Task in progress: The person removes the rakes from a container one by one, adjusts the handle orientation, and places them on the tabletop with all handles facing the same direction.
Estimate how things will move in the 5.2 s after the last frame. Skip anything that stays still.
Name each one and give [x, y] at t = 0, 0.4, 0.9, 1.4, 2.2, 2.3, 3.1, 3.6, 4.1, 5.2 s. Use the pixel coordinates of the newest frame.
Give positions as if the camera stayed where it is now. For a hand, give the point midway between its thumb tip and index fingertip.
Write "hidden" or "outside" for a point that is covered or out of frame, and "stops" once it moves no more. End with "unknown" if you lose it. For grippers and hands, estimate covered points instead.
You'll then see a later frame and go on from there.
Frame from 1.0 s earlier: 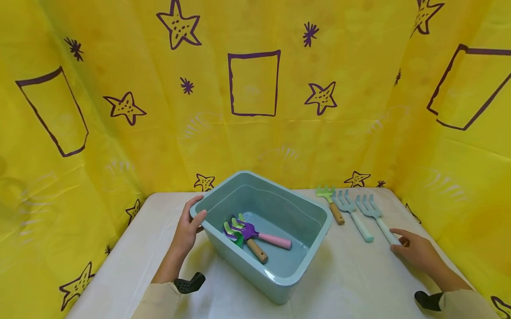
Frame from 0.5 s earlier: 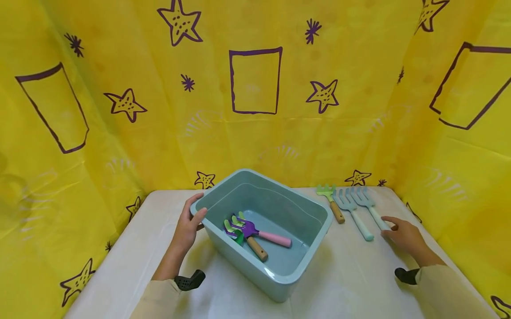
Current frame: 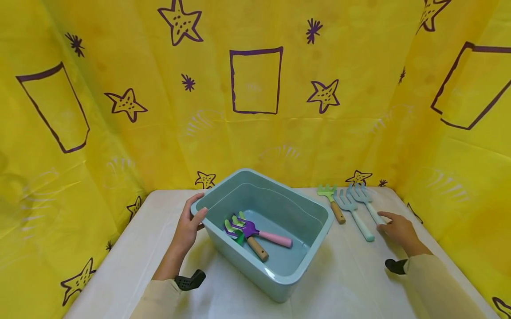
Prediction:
right hand: [379, 222] [378, 218] [382, 222] [375, 205] [331, 154] [319, 150] [261, 164] [242, 190] [245, 213] [250, 242]

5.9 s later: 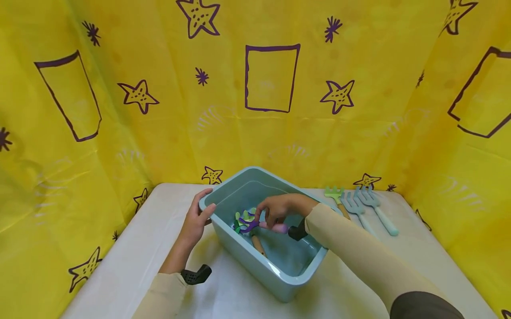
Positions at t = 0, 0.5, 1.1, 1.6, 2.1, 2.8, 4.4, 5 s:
purple rake with pink handle: [263, 225] [266, 218] [278, 184] [318, 158] [363, 162] [400, 190] [418, 226] [418, 222]
right hand: [259, 228] [262, 225] [277, 192] [315, 167] [359, 168] [397, 195] [426, 247] [430, 246]

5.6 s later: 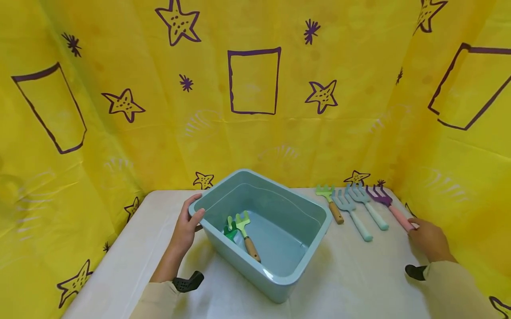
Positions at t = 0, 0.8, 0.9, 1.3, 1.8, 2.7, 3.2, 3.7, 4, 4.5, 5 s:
right hand: [412, 230] [414, 219] [414, 212] [401, 185] [355, 153] [281, 151] [253, 166] [235, 186] [230, 200] [231, 227] [236, 248]

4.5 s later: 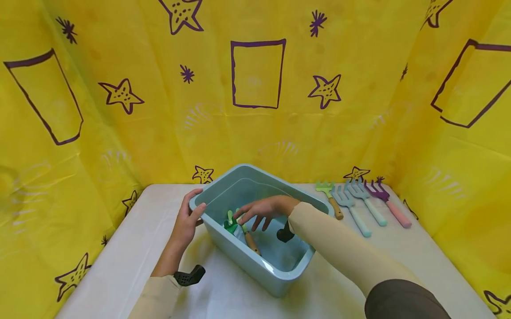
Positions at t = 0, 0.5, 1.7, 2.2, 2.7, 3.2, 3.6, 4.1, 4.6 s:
light green rake with wooden handle: [247, 233] [247, 233] [253, 211] [254, 205] [264, 186] [290, 168] [314, 173] [333, 194] [341, 215]
right hand: [233, 222] [237, 244] [254, 211] [257, 199] [277, 174] [312, 159] [337, 167] [351, 191] [359, 212]

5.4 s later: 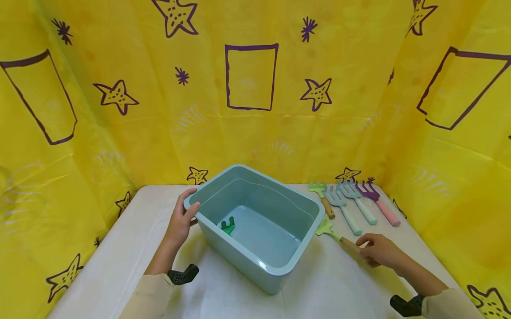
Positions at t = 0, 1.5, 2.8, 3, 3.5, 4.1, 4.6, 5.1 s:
light green rake with wooden handle: [340, 239] [337, 240] [334, 221] stops
right hand: [358, 253] [342, 255] [338, 206] [331, 191] [295, 175] [249, 181] [227, 197] [221, 220]

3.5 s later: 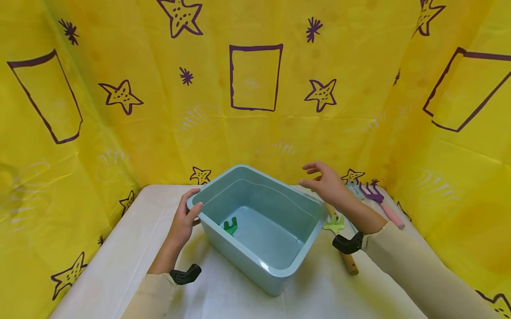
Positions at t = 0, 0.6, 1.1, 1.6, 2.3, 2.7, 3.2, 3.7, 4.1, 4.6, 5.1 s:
dark green rake with wooden handle: [232, 228] [232, 228] [232, 228] [232, 228] [232, 228] [233, 227] [236, 226] [238, 225] [236, 221] [237, 223] [232, 209]
right hand: [299, 176] [252, 182] [230, 197] [224, 220] [231, 246] [233, 243] [235, 239] [236, 240] [237, 227] [239, 230] [235, 217]

